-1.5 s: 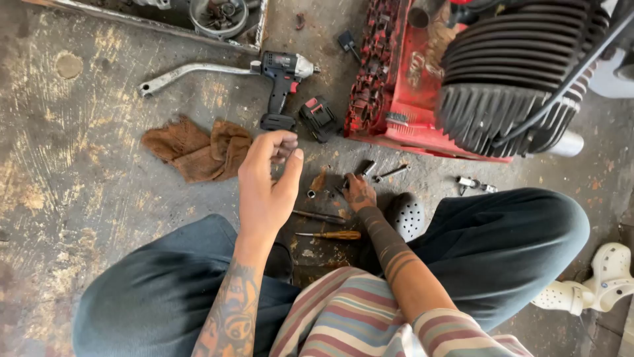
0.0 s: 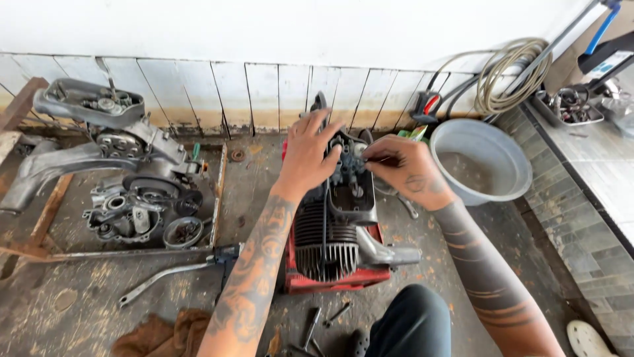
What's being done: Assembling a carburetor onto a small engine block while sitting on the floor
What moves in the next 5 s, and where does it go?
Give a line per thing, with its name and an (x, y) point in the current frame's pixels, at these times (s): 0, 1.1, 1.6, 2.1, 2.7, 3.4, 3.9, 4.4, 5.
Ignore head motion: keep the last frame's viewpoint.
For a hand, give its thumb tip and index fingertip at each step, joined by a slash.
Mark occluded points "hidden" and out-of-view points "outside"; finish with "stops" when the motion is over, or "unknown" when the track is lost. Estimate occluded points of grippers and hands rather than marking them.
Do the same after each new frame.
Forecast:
left hand: (337, 147)/(344, 126) (330, 156)/(338, 141) stops
right hand: (368, 171)/(368, 158) (353, 171)/(354, 166) (355, 174)/(353, 165) (352, 174)/(353, 167) (345, 171)/(355, 167) (347, 172)/(355, 166) (345, 176)/(353, 164) (339, 167)/(350, 166) (349, 172)/(355, 172)

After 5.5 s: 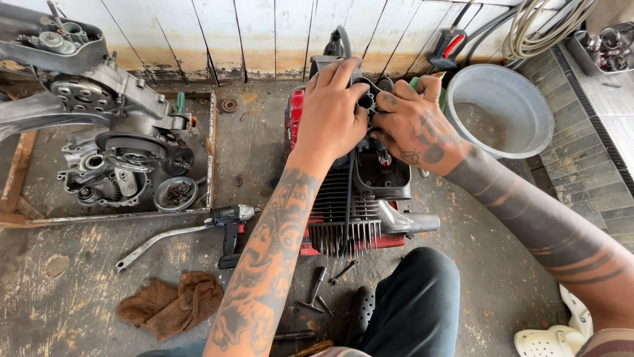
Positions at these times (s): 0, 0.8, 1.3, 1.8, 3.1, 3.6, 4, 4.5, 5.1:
metal T-handle socket wrench: (316, 288) (316, 288) (323, 288) (308, 287) (378, 72) (377, 86) (367, 103) (359, 111) (374, 94)
left hand: (357, 104)/(364, 88) (270, 291)/(268, 268) (266, 308)/(266, 292) (267, 288)/(268, 276) (372, 111)/(375, 97) (374, 113)/(366, 107) (367, 116)/(356, 117) (363, 116)/(358, 113) (367, 117)/(364, 105)
right hand: (382, 130)/(382, 127) (337, 310)/(337, 308) (314, 313)/(316, 303) (314, 293)/(313, 282) (384, 76)/(383, 70) (376, 88)/(373, 79) (372, 103)/(380, 89) (372, 99)/(371, 78) (396, 86)/(369, 84)

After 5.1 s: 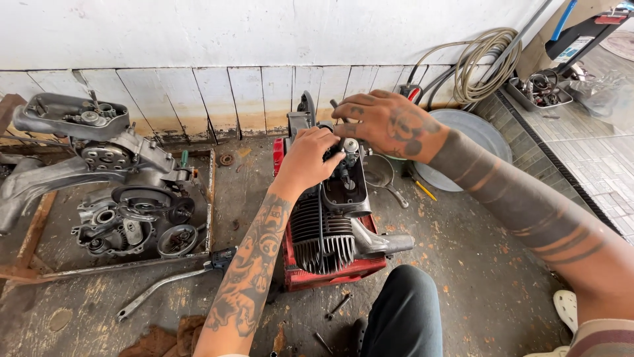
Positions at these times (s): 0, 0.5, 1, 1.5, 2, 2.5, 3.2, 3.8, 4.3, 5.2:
right hand: (355, 127)/(336, 127) (340, 120)/(341, 103) (344, 114)/(344, 97) (346, 120)/(343, 104) (347, 119)/(340, 99) (350, 117)/(345, 102) (351, 124)/(339, 110) (346, 137)/(340, 114) (342, 131)/(329, 92) (346, 134)/(336, 114)

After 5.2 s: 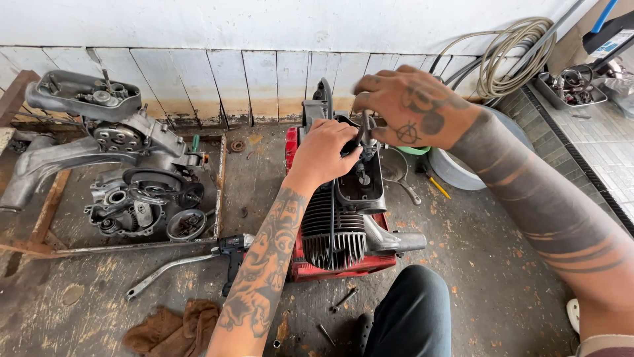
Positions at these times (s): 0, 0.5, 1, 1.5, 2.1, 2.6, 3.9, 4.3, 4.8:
right hand: (369, 124)/(360, 102) (371, 124)/(367, 110) (364, 119)/(368, 81) (366, 111)/(359, 85) (375, 113)/(348, 82) (370, 111)/(358, 88) (353, 127)/(379, 116) (369, 108)/(385, 108) (373, 109)/(362, 92)

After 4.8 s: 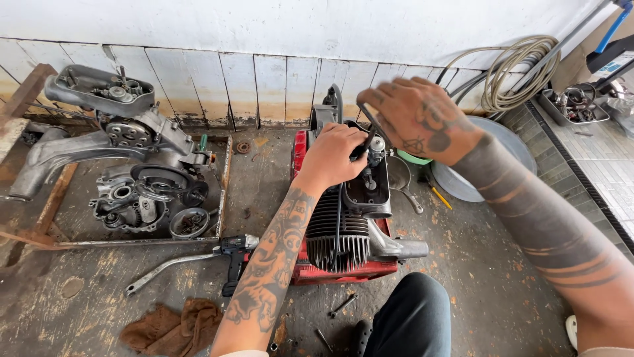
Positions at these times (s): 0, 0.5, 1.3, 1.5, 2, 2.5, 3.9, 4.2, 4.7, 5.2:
metal T-handle socket wrench: (371, 130) (370, 130) (372, 137) (371, 141) (372, 136) (363, 131) (372, 135) (371, 136) (366, 134) (360, 137)
right hand: (383, 115)/(373, 98) (378, 125)/(393, 115) (375, 143)/(379, 126) (361, 123)/(399, 133) (387, 131)/(379, 115) (374, 128)/(392, 120) (379, 116)/(366, 102) (382, 131)/(373, 118) (378, 131)/(387, 117) (366, 139)/(384, 124)

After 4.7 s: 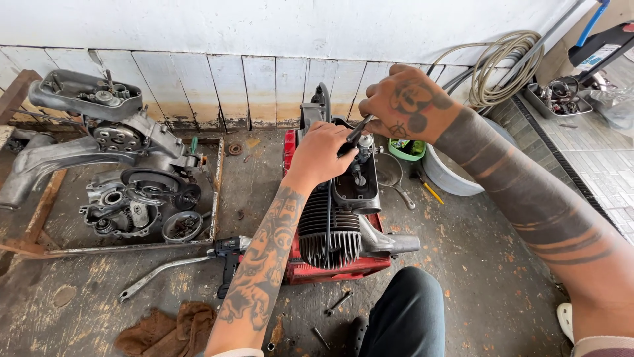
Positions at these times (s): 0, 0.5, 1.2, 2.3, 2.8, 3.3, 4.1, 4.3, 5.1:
metal T-handle socket wrench: (358, 130) (352, 133) (353, 127) (351, 125) (345, 121) (343, 123) (344, 123) (344, 121) (362, 136)
left hand: (353, 148)/(352, 142) (353, 150)/(350, 142) (333, 141)/(348, 123) (328, 136)/(346, 122) (330, 136)/(343, 124) stops
right hand: (369, 126)/(377, 112) (358, 134)/(375, 119) (370, 126)/(358, 121) (361, 132)/(352, 132) (344, 149)/(352, 130) (342, 140)/(349, 122) (338, 126)/(355, 118) (339, 123)/(358, 119) (339, 110)/(353, 138)

